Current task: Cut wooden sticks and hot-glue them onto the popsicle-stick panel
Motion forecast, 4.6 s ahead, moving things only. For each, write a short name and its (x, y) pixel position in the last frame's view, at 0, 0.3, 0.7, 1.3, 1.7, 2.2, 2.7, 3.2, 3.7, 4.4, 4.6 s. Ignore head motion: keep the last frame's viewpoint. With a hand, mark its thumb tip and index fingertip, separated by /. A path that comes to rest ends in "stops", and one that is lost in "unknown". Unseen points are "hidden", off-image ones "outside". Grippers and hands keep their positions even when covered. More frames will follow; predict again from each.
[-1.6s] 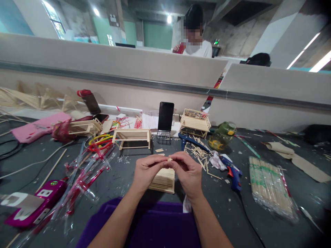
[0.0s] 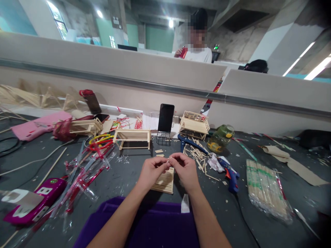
small wooden stick piece: (168, 160) (178, 160) (177, 166) (178, 164) (174, 162) (168, 159) (175, 164) (177, 160) (177, 160) (172, 159) (172, 159)
left hand: (172, 164)/(172, 163) (156, 154)/(157, 153) (153, 158)/(155, 158) (157, 157)/(159, 157) (173, 163)/(172, 157) (172, 165)/(169, 154) (165, 161)/(166, 160) (168, 158)/(168, 159) (168, 158)/(168, 159) (173, 159)/(172, 160) (172, 160)/(173, 160)
right hand: (171, 159)/(169, 159) (180, 156)/(179, 158) (179, 162)/(177, 164) (179, 158)/(177, 160) (173, 159)/(171, 160) (172, 160)/(170, 159) (179, 160)/(176, 161) (181, 157)/(177, 159) (182, 156)/(179, 158) (176, 158)/(172, 160) (175, 160)/(170, 161)

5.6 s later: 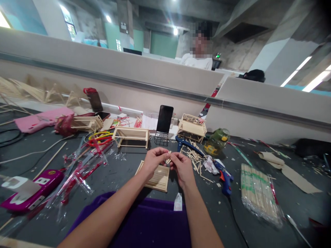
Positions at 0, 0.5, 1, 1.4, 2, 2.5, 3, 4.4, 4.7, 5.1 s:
left hand: (171, 155)/(170, 153) (169, 158)/(170, 155) (167, 162)/(168, 161) (166, 161)/(168, 162) (166, 162)/(167, 162) (166, 162)/(167, 163) (167, 162)/(167, 163) (167, 161)/(168, 162) (166, 159)/(168, 159) (167, 158)/(168, 159)
right hand: (171, 155)/(170, 156) (172, 157)/(167, 157) (170, 161)/(166, 163) (170, 161)/(166, 162) (170, 161)/(166, 162) (170, 161)/(166, 162) stops

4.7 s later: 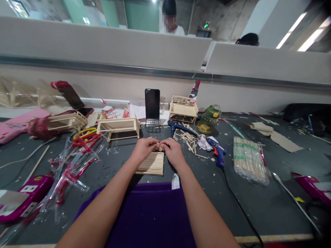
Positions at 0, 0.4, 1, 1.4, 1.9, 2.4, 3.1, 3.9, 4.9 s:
small wooden stick piece: (159, 147) (159, 147) (162, 147) (168, 143) (167, 143) (168, 142) stops
left hand: (158, 145)/(160, 145) (159, 145)/(160, 145) (158, 147)/(161, 145) (153, 144)/(157, 139) (152, 144)/(157, 141) (150, 142)/(154, 143) (163, 143)/(165, 144) (160, 144)/(161, 145) (160, 145)/(161, 145)
right hand: (163, 145)/(158, 146) (163, 145)/(158, 146) (165, 144)/(161, 145) (171, 139)/(169, 139) (171, 139)/(169, 139) (172, 138)/(170, 138) stops

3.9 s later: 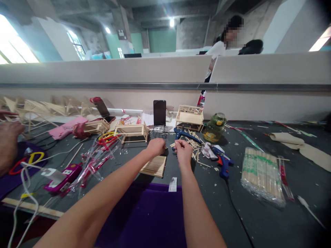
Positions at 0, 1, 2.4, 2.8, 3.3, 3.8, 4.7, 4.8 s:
small wooden stick piece: (173, 145) (171, 145) (172, 145) (172, 145) (172, 145) (166, 147) (156, 147) (157, 147)
left hand: (164, 148)/(164, 149) (164, 149)/(165, 149) (165, 144)/(165, 144) (164, 149)/(164, 148) (166, 151)/(165, 149) (157, 142)/(160, 143) (158, 149)/(161, 151) (158, 149)/(161, 152)
right hand: (177, 142)/(175, 141) (175, 142)/(174, 141) (176, 142)/(175, 141) (176, 142)/(174, 141) (176, 141)/(175, 141) (169, 143)/(168, 143) (158, 146)/(158, 146) (158, 147)/(158, 147)

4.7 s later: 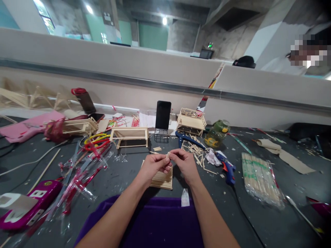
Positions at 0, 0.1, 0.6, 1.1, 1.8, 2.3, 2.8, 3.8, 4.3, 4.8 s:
flat wooden stick panel: (161, 179) (161, 179) (161, 179) (161, 179) (161, 179) (161, 179) (161, 179) (152, 175) (168, 176) (169, 176)
short wooden stick piece: hidden hidden hidden hidden hidden hidden (146, 141) (142, 141) (153, 147) (155, 149)
left hand: (172, 159)/(172, 160) (172, 159)/(173, 160) (174, 161)/(178, 159) (176, 161)/(176, 159) (171, 158)/(170, 160) (173, 160)/(172, 163) (148, 143)/(148, 143) (145, 142)/(145, 142) (155, 148)/(156, 149) (158, 151)/(158, 153)
right hand: (171, 155)/(170, 154) (171, 155)/(169, 155) (176, 152)/(176, 154) (175, 150)/(174, 153) (172, 152)/(172, 154) (171, 156)/(170, 156) (199, 146)/(199, 142) (159, 192)/(158, 175) (173, 181)/(170, 173) (182, 153)/(179, 154)

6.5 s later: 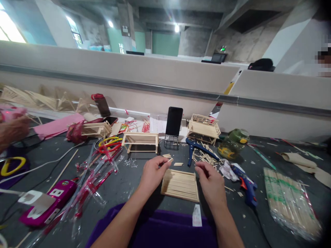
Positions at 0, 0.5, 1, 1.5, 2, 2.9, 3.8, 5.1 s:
short wooden stick piece: (170, 161) (171, 160) (175, 162) (173, 163) (174, 164) (164, 161) (188, 173) hidden
left hand: (170, 163)/(171, 165) (171, 163)/(172, 165) (173, 164)/(177, 164) (170, 167)/(175, 164) (171, 166)/(177, 164) (167, 163)/(165, 166) (185, 174)/(187, 173) (169, 168)/(173, 166)
right hand: (199, 168)/(196, 166) (197, 167)/(195, 161) (180, 169)/(179, 167) (156, 151)/(159, 136) (156, 144)/(155, 138) (208, 164)/(206, 162) (195, 171)/(192, 173) (196, 172)/(195, 175)

